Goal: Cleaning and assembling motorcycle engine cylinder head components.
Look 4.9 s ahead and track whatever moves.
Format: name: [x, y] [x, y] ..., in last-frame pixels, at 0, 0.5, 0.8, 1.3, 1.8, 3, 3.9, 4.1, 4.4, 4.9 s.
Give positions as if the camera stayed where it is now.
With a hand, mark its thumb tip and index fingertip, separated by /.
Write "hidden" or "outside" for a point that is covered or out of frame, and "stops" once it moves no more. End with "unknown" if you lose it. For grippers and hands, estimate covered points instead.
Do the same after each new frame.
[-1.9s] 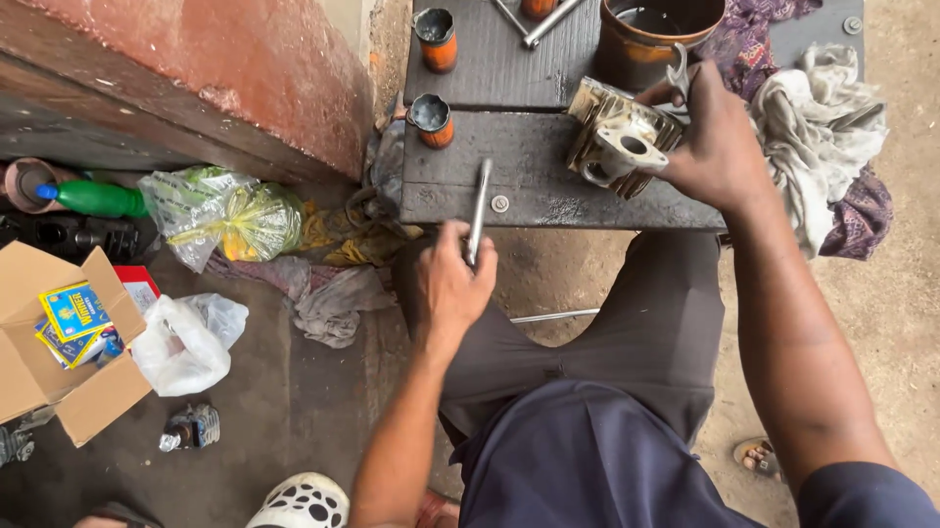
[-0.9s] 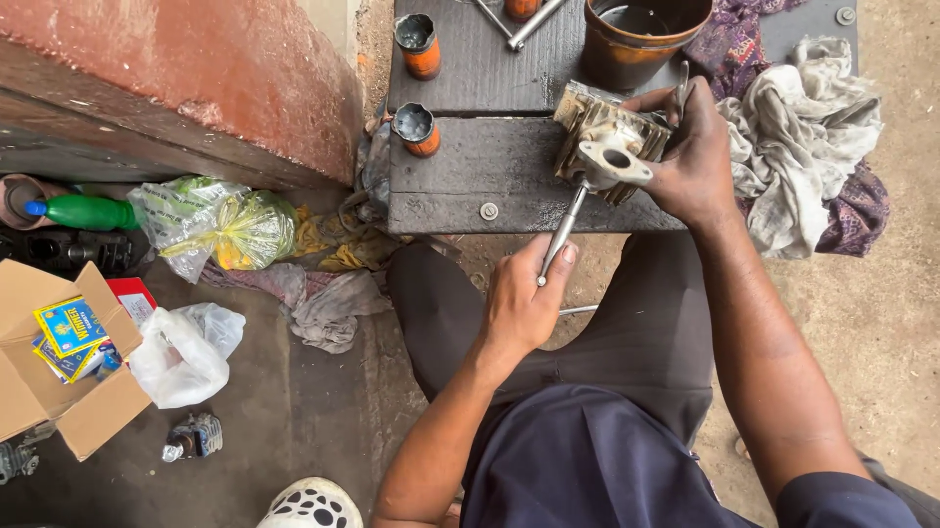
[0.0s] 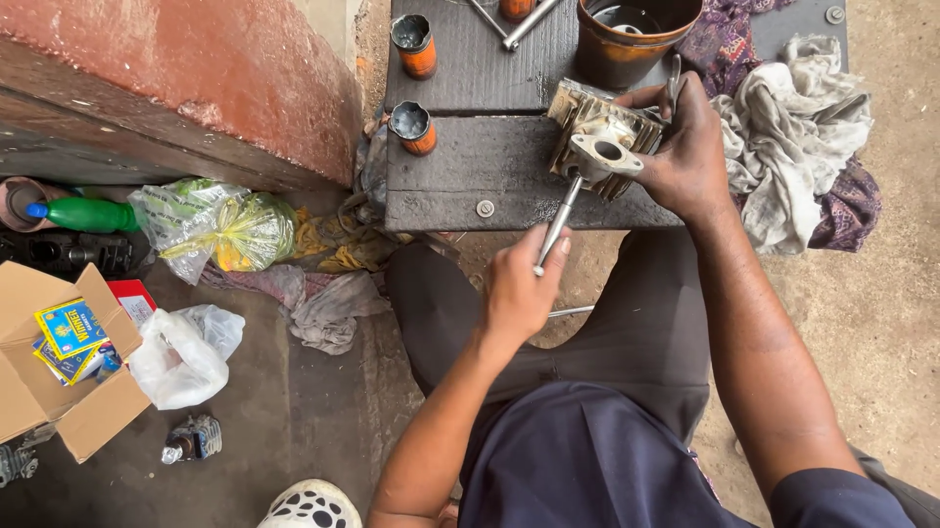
finned cylinder head with intake pipe: [602, 138] [601, 139] [601, 139] [601, 139] [601, 139] [593, 138] [594, 139] [605, 148] [597, 140] [617, 154]
open-end spanner: [673, 87] [683, 121] [693, 201] [657, 207] [650, 183] [633, 200] [635, 182] [610, 218] [679, 131] [714, 155]
left hand: [561, 240]/[570, 236] [559, 240]/[578, 239] [560, 241]/[579, 241] [562, 242]/[579, 239] [568, 245]/[579, 241] [565, 261]/[555, 249] [541, 251]/[538, 222] [536, 266]/[537, 226] [539, 253]/[537, 225] [546, 260]/[545, 237]
right hand: [594, 151]/[645, 110] [648, 169]/[682, 105] [655, 189]/[660, 181] [666, 218]/[678, 205] [627, 180]/[657, 177] [589, 195]/[619, 166] [592, 186]/[625, 156] [600, 228]/[617, 206] [701, 131]/[688, 146] [787, 88]/[779, 107]

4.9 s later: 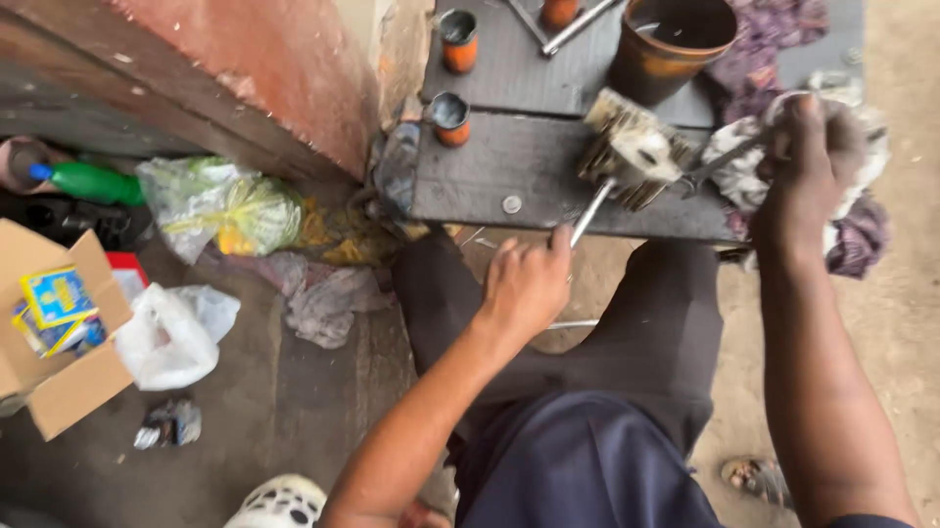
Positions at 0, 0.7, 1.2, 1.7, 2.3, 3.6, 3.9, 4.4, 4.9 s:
finned cylinder head with intake pipe: [636, 150] [628, 138] [613, 140] [614, 138] [606, 128] [606, 132] [603, 129] [603, 134] [606, 136]
T-handle socket wrench: [586, 219] [577, 219] [552, 255] [553, 239] [546, 233] [551, 232] [541, 228] stops
open-end spanner: [730, 155] [719, 133] [711, 117] stops
left hand: [561, 250]/[561, 227] [580, 238]/[563, 223] [545, 257]/[564, 262] [545, 251]/[559, 257] [513, 284]/[501, 231] [530, 288]/[528, 246] [512, 284]/[516, 246] [561, 336]/[565, 322] [529, 313]/[536, 281]
right hand: [806, 91]/[797, 109] [599, 175]/[689, 64] [584, 176]/[656, 71] [588, 154]/[664, 61] [577, 155]/[638, 62] [579, 165]/[637, 75] [583, 163]/[634, 80] [581, 165]/[631, 90] [582, 167]/[626, 94]

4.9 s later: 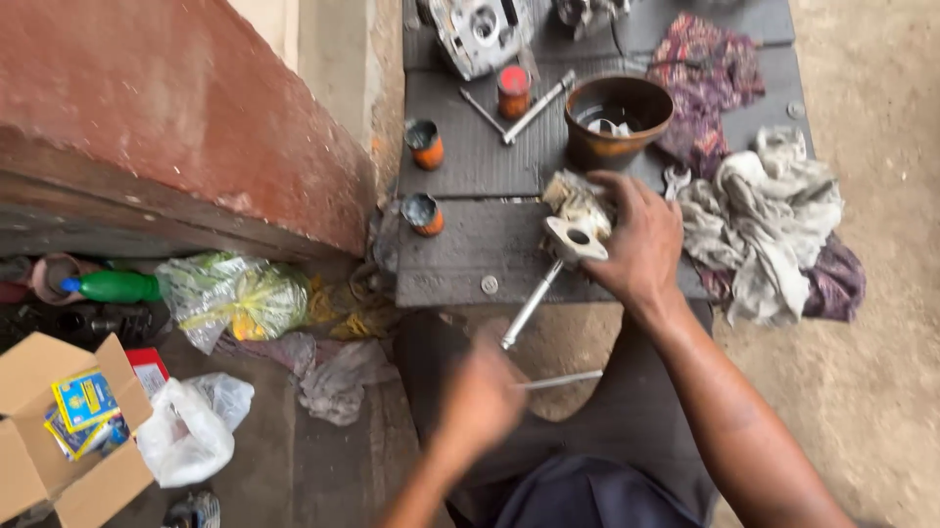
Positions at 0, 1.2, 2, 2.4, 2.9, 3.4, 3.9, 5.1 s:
left hand: [526, 383]/[530, 350] [494, 354]/[501, 331] [552, 417]/[561, 369] [523, 390]/[526, 352] [528, 374]/[527, 344] [502, 369]/[499, 325] [541, 408]/[539, 362] [504, 362]/[507, 349]
right hand: [561, 242]/[592, 176] [557, 234]/[606, 157] [561, 247]/[595, 178] [560, 244]/[597, 174] [556, 247]/[596, 176] [551, 255]/[598, 180] [569, 250]/[594, 180] [569, 247]/[587, 179]

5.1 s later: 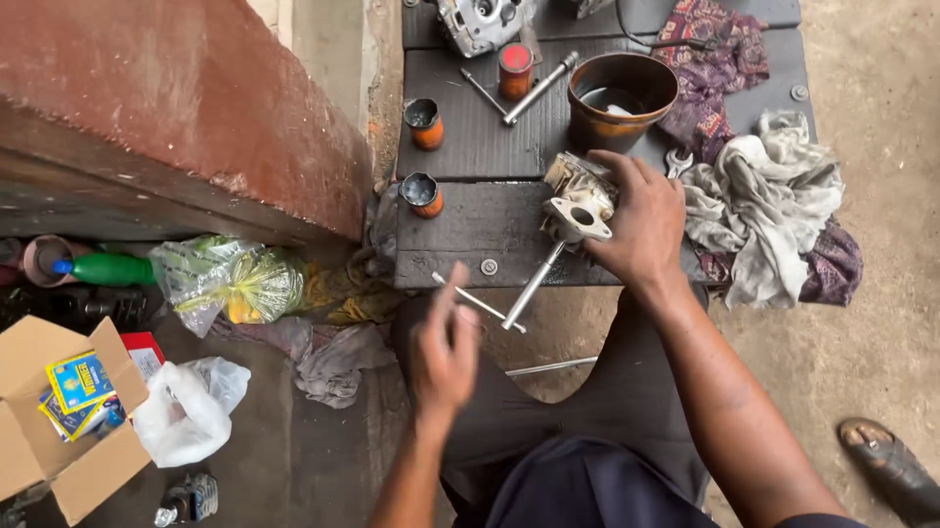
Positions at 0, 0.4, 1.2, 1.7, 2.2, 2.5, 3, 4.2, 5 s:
left hand: [509, 336]/[512, 323] [507, 337]/[509, 309] [529, 362]/[534, 335] [520, 371]/[522, 363] [507, 361]/[510, 365] [522, 361]/[535, 330] [505, 347]/[508, 326] [510, 344]/[521, 336] [513, 364]/[524, 336]
right hand: [576, 223]/[596, 153] [567, 215]/[596, 151] [566, 218]/[605, 146] [579, 230]/[594, 149] [580, 231]/[591, 151] [574, 228]/[592, 155] [574, 225]/[592, 154] [558, 209]/[593, 153] [587, 235]/[590, 160]

